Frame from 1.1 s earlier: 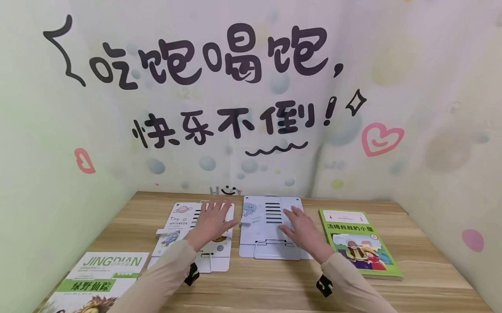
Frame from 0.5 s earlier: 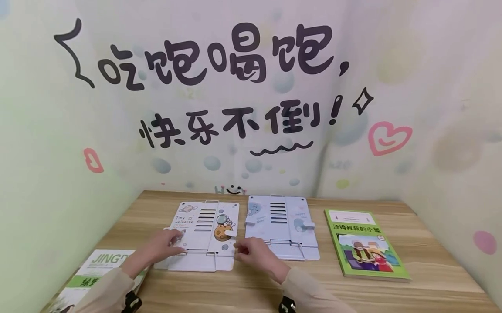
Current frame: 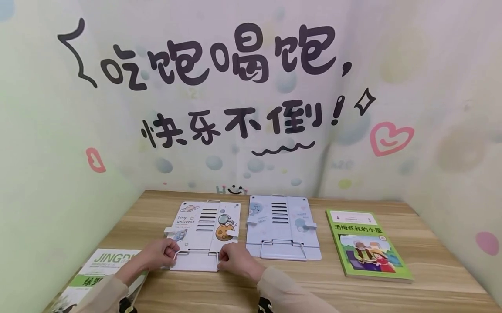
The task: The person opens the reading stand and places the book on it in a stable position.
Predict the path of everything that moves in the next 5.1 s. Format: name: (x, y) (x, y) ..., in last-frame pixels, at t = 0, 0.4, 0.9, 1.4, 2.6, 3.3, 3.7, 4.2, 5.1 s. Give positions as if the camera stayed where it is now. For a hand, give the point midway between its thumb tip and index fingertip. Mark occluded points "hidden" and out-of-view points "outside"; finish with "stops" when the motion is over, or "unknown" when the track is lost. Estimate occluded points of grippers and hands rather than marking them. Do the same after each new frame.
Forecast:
left hand: (176, 258) (176, 258) (172, 260) (167, 266) (171, 219) (175, 220) (176, 221) (174, 217) (170, 213)
right hand: (219, 264) (218, 265) (218, 263) (215, 267) (239, 227) (236, 226) (237, 224) (239, 220) (237, 217)

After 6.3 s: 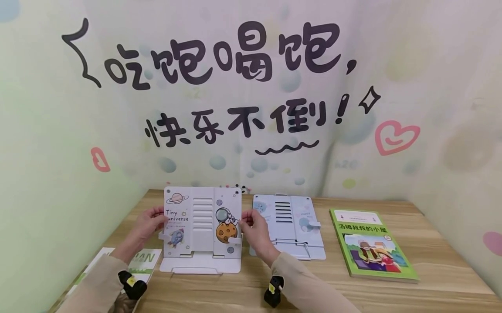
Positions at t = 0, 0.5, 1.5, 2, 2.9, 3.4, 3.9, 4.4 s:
white reading stand with astronaut print: (202, 229) (202, 229) (202, 229) (202, 230) (196, 251) stops
left hand: (169, 215) (165, 195) (223, 190) (224, 191) (207, 216) (205, 218) (204, 219) (208, 217)
right hand: (240, 219) (240, 220) (239, 221) (245, 218) (249, 214) (246, 219) (247, 216) (244, 212)

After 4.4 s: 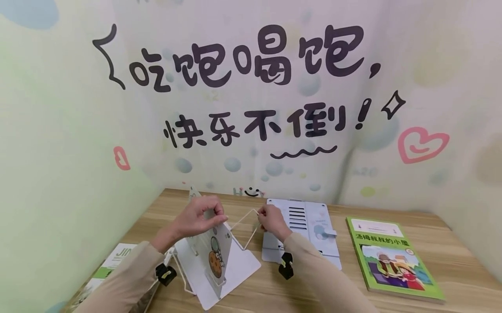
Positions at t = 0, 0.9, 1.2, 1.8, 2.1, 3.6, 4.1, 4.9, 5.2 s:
white reading stand with astronaut print: (210, 252) (210, 248) (209, 249) (210, 248) (210, 248) (214, 247) (214, 248) (216, 238) (216, 237)
left hand: (223, 219) (215, 213) (213, 213) (216, 214) (219, 213) (233, 217) (233, 211) (218, 193) (218, 196)
right hand: (258, 216) (250, 224) (237, 241) (235, 249) (236, 251) (236, 255) (237, 254) (212, 265) (213, 265)

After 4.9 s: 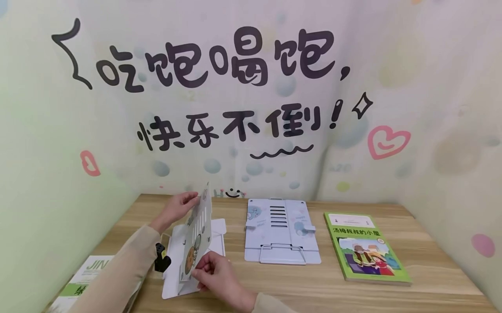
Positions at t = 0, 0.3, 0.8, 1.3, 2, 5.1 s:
white reading stand with astronaut print: (197, 242) (198, 241) (198, 232) (195, 223) (196, 220) (195, 251)
JINGDIAN book with lion cover: (85, 289) (85, 289) (85, 289) (85, 289) (85, 289) (107, 279)
left hand: (198, 196) (198, 199) (180, 199) (163, 209) (160, 212) (71, 260)
right hand: (193, 270) (194, 270) (218, 245) (230, 220) (231, 214) (149, 283)

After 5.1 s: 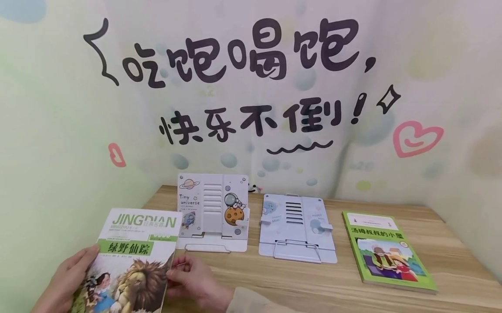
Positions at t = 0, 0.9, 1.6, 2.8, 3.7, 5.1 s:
JINGDIAN book with lion cover: (130, 263) (204, 182) (210, 183) (210, 203) stops
left hand: (100, 243) (172, 174) (180, 175) (181, 195) (181, 199) (256, 216)
right hand: (168, 269) (236, 181) (238, 182) (237, 201) (240, 201) (326, 225)

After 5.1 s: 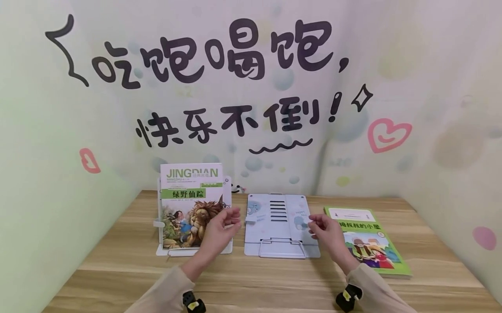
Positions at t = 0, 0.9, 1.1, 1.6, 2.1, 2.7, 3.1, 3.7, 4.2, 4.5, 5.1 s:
left hand: (240, 217) (259, 245) (261, 248) (260, 248) (260, 249) (259, 249) (259, 250) (259, 251) (259, 223) (256, 208) (250, 205)
right hand: (308, 221) (303, 245) (301, 246) (301, 247) (303, 248) (302, 249) (302, 249) (302, 252) (310, 231) (316, 217) (313, 215)

